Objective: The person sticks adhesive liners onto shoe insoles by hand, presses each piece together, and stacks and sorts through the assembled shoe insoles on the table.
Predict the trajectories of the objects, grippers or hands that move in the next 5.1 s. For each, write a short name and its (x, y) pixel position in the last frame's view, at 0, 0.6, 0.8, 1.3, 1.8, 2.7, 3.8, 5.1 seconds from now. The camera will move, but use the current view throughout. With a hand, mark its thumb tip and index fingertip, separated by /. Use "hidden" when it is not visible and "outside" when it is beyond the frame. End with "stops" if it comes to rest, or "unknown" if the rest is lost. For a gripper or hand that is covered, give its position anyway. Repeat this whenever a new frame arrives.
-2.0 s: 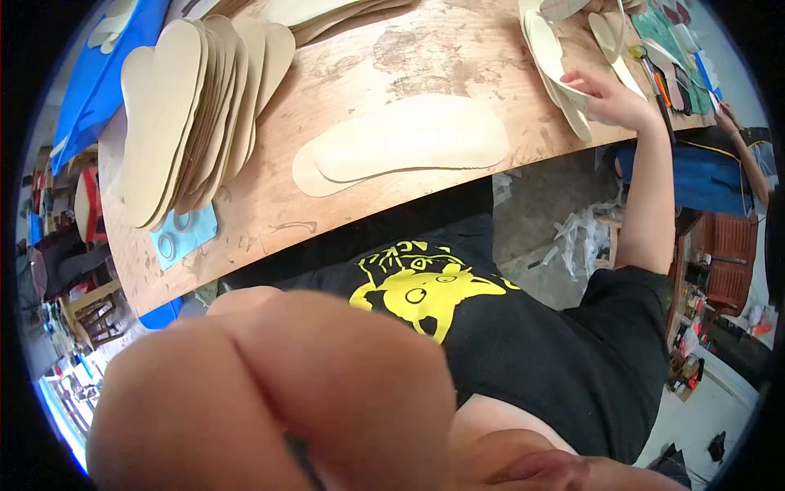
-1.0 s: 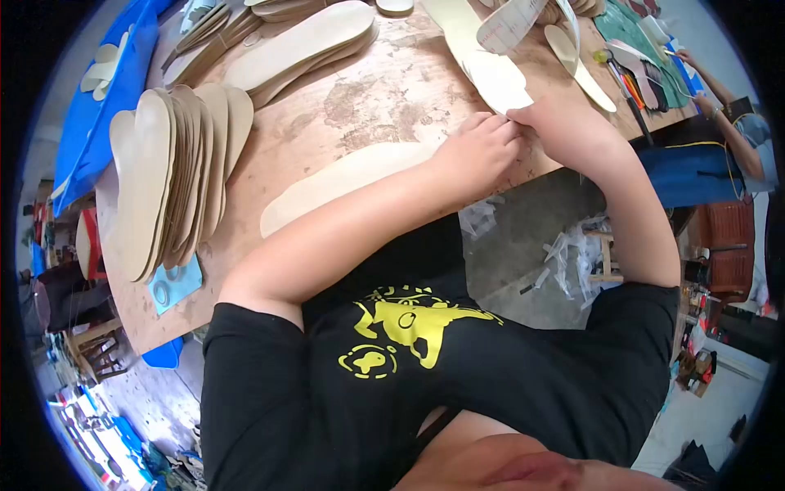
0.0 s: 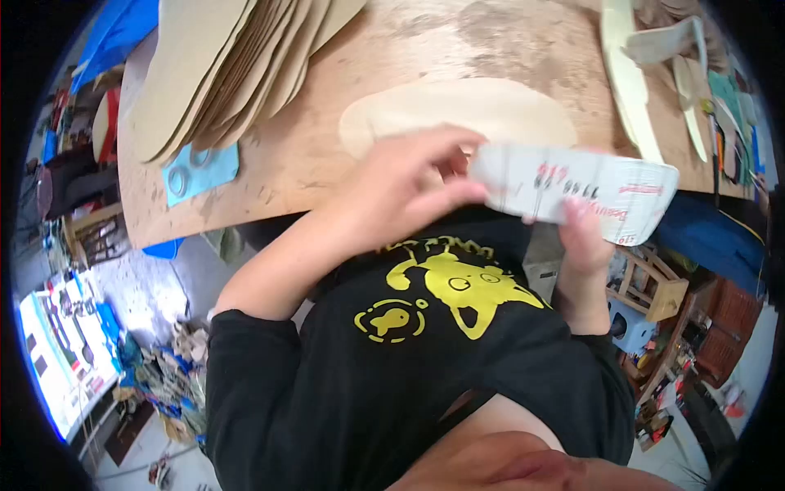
white printed insole liner: (574, 188) (459, 116) (454, 113) (486, 118) (518, 125) (500, 130) hidden hidden
tan insole: (460, 108) (460, 108) (460, 108) (460, 108) (460, 108) (460, 108) (524, 61) (386, 122)
left hand: (466, 183)/(480, 149) (364, 156)/(371, 129) (364, 155)/(372, 129) (404, 141)/(416, 82) (410, 139)/(428, 83) (417, 141)/(434, 86) (451, 76)/(450, 117) (251, 191)/(319, 201)
right hand: (571, 202)/(564, 149) (447, 116)/(437, 104) (447, 116)/(438, 106) (447, 124)/(436, 114) (579, 168)/(593, 148) (590, 142)/(603, 107) (402, 154)/(478, 94) unknown

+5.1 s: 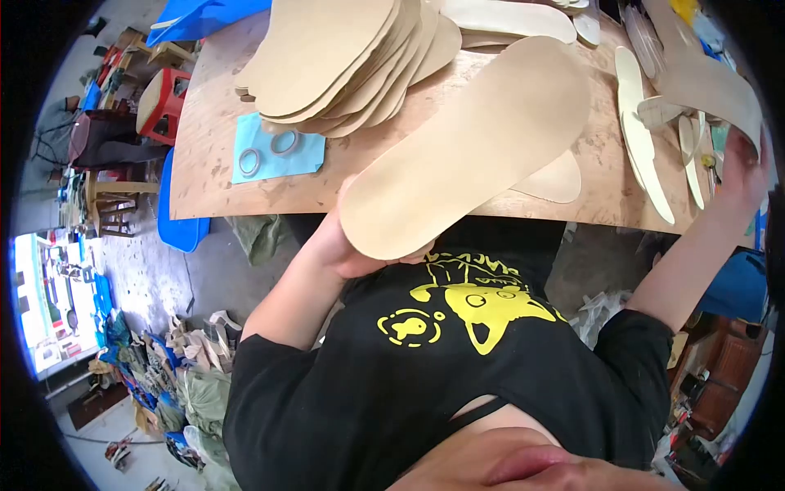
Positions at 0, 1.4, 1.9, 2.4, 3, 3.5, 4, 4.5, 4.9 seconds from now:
tan insole: (472, 147) (499, 161) (503, 180) (476, 210) (491, 171) (477, 139) (336, 83) (327, 39) (327, 39)
tan insole: (711, 86) (579, 164) (579, 164) (579, 164) (579, 164) (579, 164) (579, 164) (575, 140) (544, 144)
left hand: (374, 167)/(429, 186) (435, 184)/(472, 192) (433, 191)/(464, 196) (522, 133)/(525, 125) (494, 180)/(500, 156) (461, 191)/(466, 153) (322, 92)/(323, 58) (496, 185)/(506, 160) (522, 165)/(511, 124)

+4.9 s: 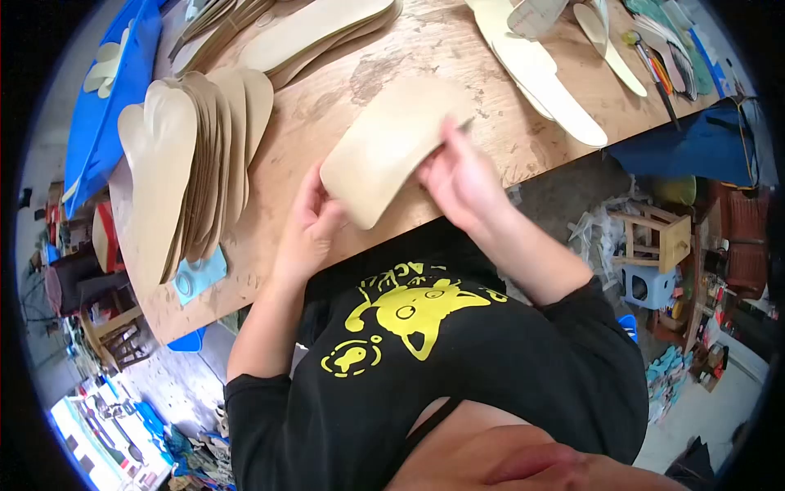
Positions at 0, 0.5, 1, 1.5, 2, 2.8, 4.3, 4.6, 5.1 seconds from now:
tan insole: (392, 145) (361, 163) (374, 163) (374, 163) (374, 163) (374, 163) (374, 163) (374, 163) (359, 114)
white printed insole liner: (552, 92) (534, 78) (523, 80) (615, 61) (355, 162) (362, 160) (381, 152) (368, 160) hidden
left hand: (357, 200)/(337, 154) (423, 176)/(418, 109) (533, 179)/(531, 121) (474, 189)/(463, 139) (297, 225)/(287, 212) (320, 225)/(291, 179) (331, 218)/(314, 178) (326, 219)/(311, 184) (294, 190)/(319, 193)
right hand: (446, 116)/(425, 104) (567, 142)/(554, 92) (568, 114)/(547, 103) (602, 108)/(576, 51) (325, 198)/(331, 199) (323, 208)/(330, 203) (396, 214)/(365, 152) (393, 216)/(360, 158) (305, 246)/(322, 202)

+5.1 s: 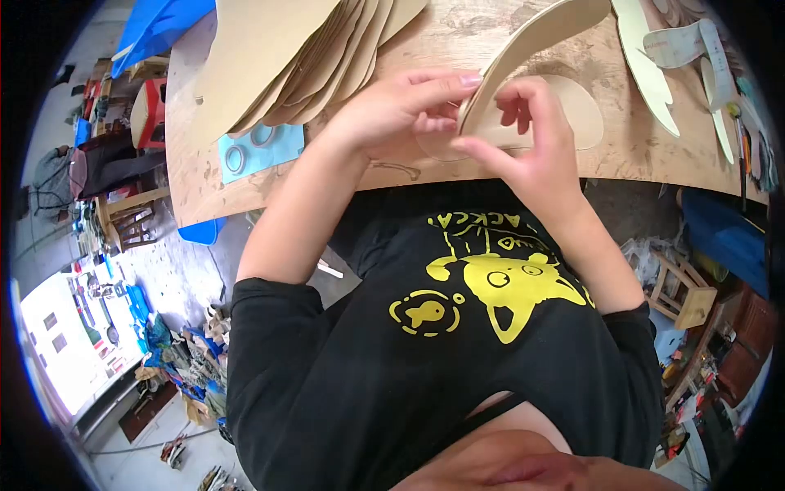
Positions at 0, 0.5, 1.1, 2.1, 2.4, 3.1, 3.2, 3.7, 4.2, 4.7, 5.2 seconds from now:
tan insole: (527, 47) (531, 50) (449, 133) (467, 100) (459, 126) (461, 130) (467, 138) (480, 167) (479, 168) (233, 17) (244, 8)
tan insole: hidden (521, 120) (669, 71) (562, 146) stops
left hand: (468, 78)/(480, 96) (455, 86)/(490, 106) (310, 172)/(368, 174) (342, 143)/(424, 161) (460, 64)/(462, 52) (478, 125)/(465, 82) (497, 134)/(483, 88) (535, 156)/(520, 102) (526, 153)/(511, 95) (223, 10)/outside (613, 131)/(626, 104)
right hand: (461, 141)/(501, 104) (502, 129)/(514, 79) unknown

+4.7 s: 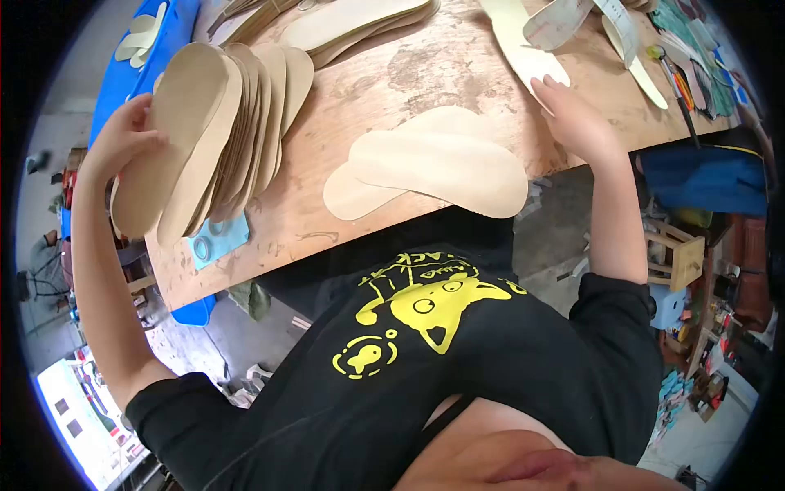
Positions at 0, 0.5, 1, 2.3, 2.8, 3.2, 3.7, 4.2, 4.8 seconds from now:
tan insole: (442, 169) (442, 169) (442, 169) (442, 169) (442, 169) (442, 169) (442, 169) (405, 163) (426, 218)
tan insole: (368, 194) (368, 194) (368, 194) (368, 194) (368, 194) (368, 194) (368, 194) (372, 212) (393, 130)
white printed insole liner: (530, 59) (499, 78) (534, 76) (576, 19) hidden (586, 65) (514, 98) (473, 93) (398, 161)
white printed insole liner: (558, 22) (558, 22) (558, 22) hidden (496, 5) (415, 14) hidden hidden hidden
left hand: (159, 138)/(159, 100) (495, 139)/(501, 108) (506, 132)/(506, 110) (528, 57)/(506, 10) (512, 20)/(509, 17) (381, 5)/outside (401, 158)/(397, 124) (356, 210)/(356, 194) (343, 208)/(335, 194)
right hand: (544, 110)/(535, 79) (517, 106)/(501, 92) (541, 67)/(522, 62) (672, 59)/(638, 29) unknown

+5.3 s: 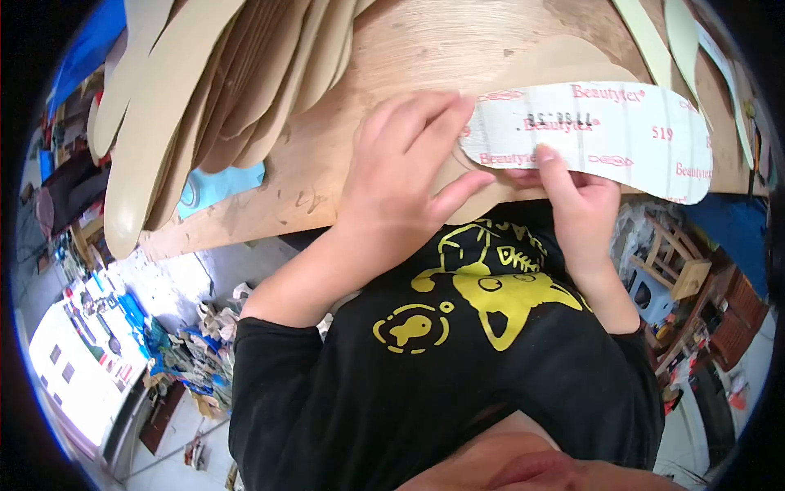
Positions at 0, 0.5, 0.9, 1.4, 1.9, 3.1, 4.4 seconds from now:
tan insole: (509, 182) (509, 182) (509, 182) (509, 182) (509, 182) (509, 182) (561, 163)
white printed insole liner: (586, 133) (618, 128) (615, 122) (612, 111) (610, 113) (593, 112) hidden
left hand: (471, 172)/(468, 111) (511, 170)/(523, 88) (505, 165)/(517, 87) (501, 159)/(513, 82) (500, 160)/(516, 90) (511, 160)/(529, 98) (430, 269)/(500, 239)
right hand: (538, 151)/(528, 137) (676, 161)/(692, 145) (660, 150)/(676, 131) (656, 136)/(671, 117) (654, 136)/(668, 113) (571, 227)/(572, 128) unknown

